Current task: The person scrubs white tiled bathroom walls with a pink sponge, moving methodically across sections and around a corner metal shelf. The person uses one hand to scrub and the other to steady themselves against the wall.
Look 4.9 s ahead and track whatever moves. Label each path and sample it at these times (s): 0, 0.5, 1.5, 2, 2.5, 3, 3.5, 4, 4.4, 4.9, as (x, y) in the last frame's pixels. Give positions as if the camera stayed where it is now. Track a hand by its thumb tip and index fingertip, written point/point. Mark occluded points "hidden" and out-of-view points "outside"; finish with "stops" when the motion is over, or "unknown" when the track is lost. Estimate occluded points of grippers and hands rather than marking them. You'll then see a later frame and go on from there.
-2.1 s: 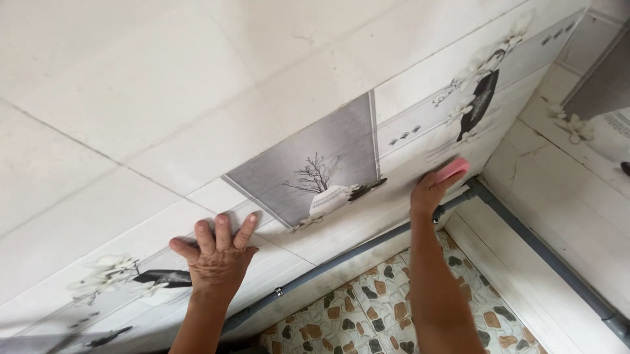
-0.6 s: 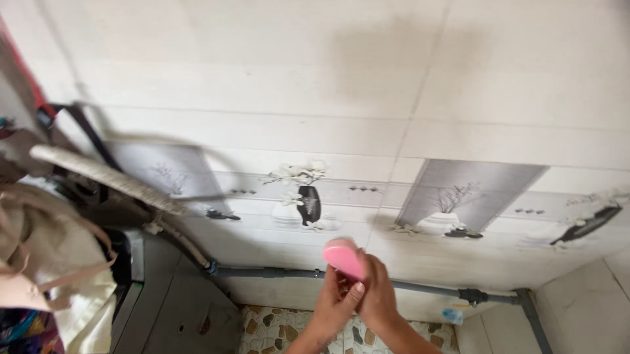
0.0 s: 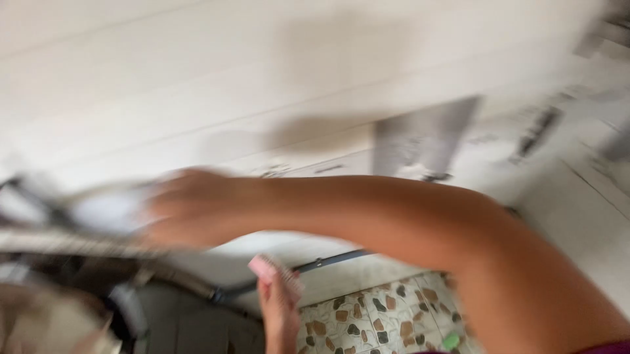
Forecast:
pink scrubbing brush: (272, 273) (271, 239) (269, 153) (194, 155) (144, 119) (52, 5) outside outside outside outside
left hand: (275, 271)/(273, 265) (259, 295)/(242, 285) (278, 154)/(247, 143) (193, 152)/(165, 153) (166, 115)/(124, 115) (84, 6)/(29, 2) outside outside outside outside
right hand: (160, 230)/(157, 237) outside (343, 149)/(327, 117) (341, 144)/(326, 112) (341, 145)/(327, 112) (340, 145)/(326, 112) (345, 142)/(332, 108) (345, 140)/(334, 107) stops

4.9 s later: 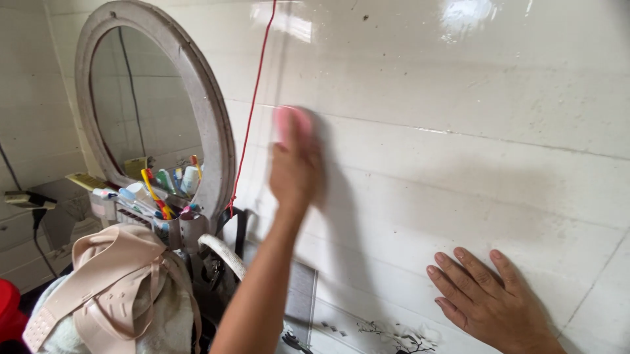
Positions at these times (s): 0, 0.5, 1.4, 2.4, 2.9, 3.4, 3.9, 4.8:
pink scrubbing brush: (293, 127) (409, 203) (354, 196) (356, 226) (411, 192) (376, 186) outside (458, 209)
left hand: (315, 138)/(290, 111) (389, 210)/(407, 188) (359, 200)/(352, 177) (374, 240)/(364, 218) (404, 214)/(418, 185) (402, 209)/(382, 177) outside (409, 221)/(364, 168)
right hand: (435, 299)/(429, 266) (462, 274)/(472, 252) (461, 280)/(460, 257) (471, 300)/(467, 276) (475, 309)/(470, 284) outside/(568, 339) outside/(554, 329) (462, 240)/(471, 194)

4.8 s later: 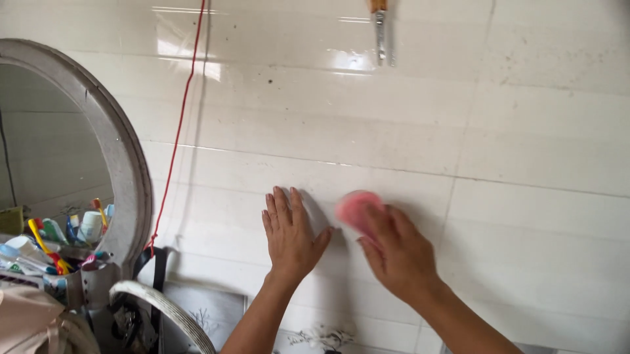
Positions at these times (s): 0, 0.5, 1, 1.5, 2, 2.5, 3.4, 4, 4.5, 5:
pink scrubbing brush: (362, 213) (290, 101) (300, 67) (260, 106) (246, 140) (290, 168) (305, 110) (359, 90) (330, 36) (239, 74)
left hand: (329, 230)/(290, 189) (313, 240)/(286, 183) (288, 232)/(270, 173) (280, 233)/(269, 178) (276, 232)/(270, 180) (273, 222)/(272, 183) (285, 240)/(279, 187) (286, 240)/(281, 186) (287, 236)/(284, 186) (247, 194)/(227, 138)
right hand: (367, 236)/(369, 201) (297, 119)/(284, 90) (292, 96)/(290, 64) (254, 109)/(274, 111) (262, 144)/(238, 121) (301, 178)/(280, 156) (312, 127)/(304, 98) (349, 117)/(352, 82) (321, 65)/(321, 29) (238, 85)/(246, 64)

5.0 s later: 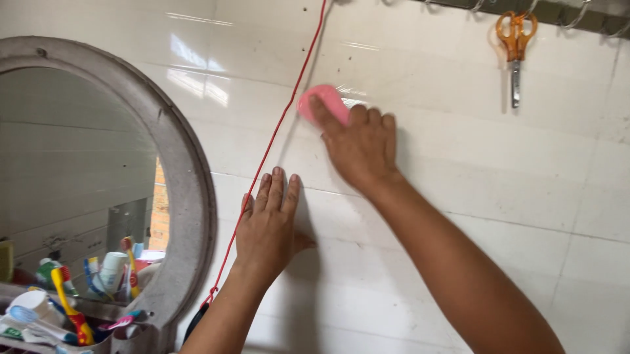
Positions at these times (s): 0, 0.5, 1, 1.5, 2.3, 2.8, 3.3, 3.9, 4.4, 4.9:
pink scrubbing brush: (325, 107) (378, 27) (381, 54) (299, 145) (316, 19) (267, 74) (239, 69) (254, 40) outside (289, 142)
left hand: (311, 248)/(295, 179) (313, 240)/(290, 175) (313, 241)/(289, 178) (308, 243)/(274, 178) (303, 239)/(283, 173) (304, 241)/(284, 177) (304, 241)/(284, 177) (310, 242)/(288, 178) stops
right hand: (325, 121)/(333, 97) (364, 63)/(371, 27) (369, 83)/(371, 49) (309, 160)/(291, 129) (310, 43)/(313, 5) (267, 102)/(261, 63) (254, 79)/(231, 53) (252, 73)/(237, 37) (311, 24)/outside (297, 150)/(300, 128)

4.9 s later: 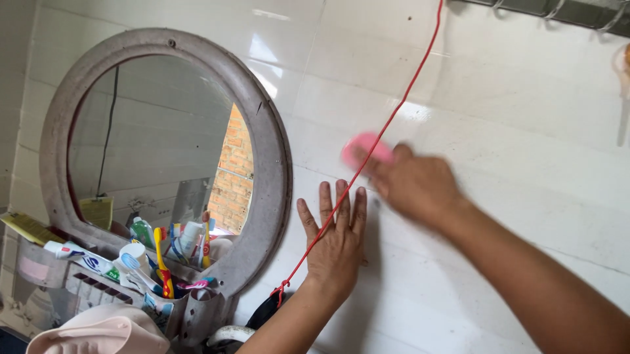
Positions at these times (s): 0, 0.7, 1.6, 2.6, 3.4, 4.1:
pink scrubbing brush: (367, 153) (477, 58) (495, 108) (577, 137) (370, 98) (376, 91)
left hand: (364, 257)/(363, 191) (358, 252)/(362, 192) (363, 261)/(361, 194) (365, 265)/(362, 196) (350, 236)/(362, 199) (360, 259)/(362, 199)
right hand: (375, 163)/(379, 141) (451, 83)/(468, 46) (498, 136)/(502, 87) (579, 164)/(580, 118) (367, 118)/(361, 94) (371, 100)/(389, 92)

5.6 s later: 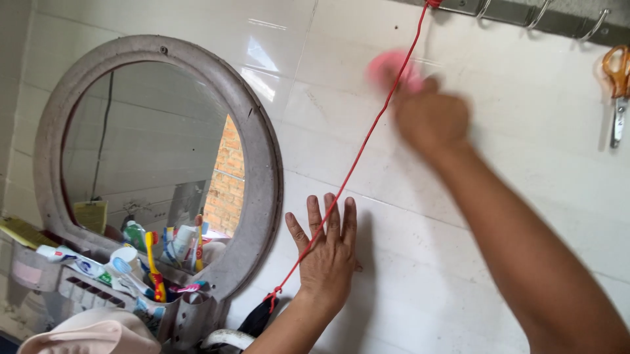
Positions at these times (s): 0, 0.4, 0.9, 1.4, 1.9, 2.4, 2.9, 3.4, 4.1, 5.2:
pink scrubbing brush: (395, 73) (435, 64) (439, 75) (454, 54) (529, 69) (484, 124) (590, 250) outside outside outside
orange-handled scissors: (619, 95) (619, 95) (619, 95) (619, 95) (619, 95) (619, 95) (619, 95) (619, 95) outside outside
left hand: (359, 268)/(353, 200) (358, 269)/(354, 203) (378, 271)/(385, 207) (393, 300)/(408, 214) (392, 299)/(408, 218) (403, 303)/(427, 233) (502, 268)/(510, 229) outside (613, 124)/(604, 78) (616, 140)/(603, 91)
right hand: (419, 94)/(405, 57) (423, 79)/(449, 85) (438, 92)/(444, 52) (450, 81)/(456, 40) (506, 98)/(535, 54) (494, 143)/(502, 104) (573, 275)/(594, 241) outside outside outside

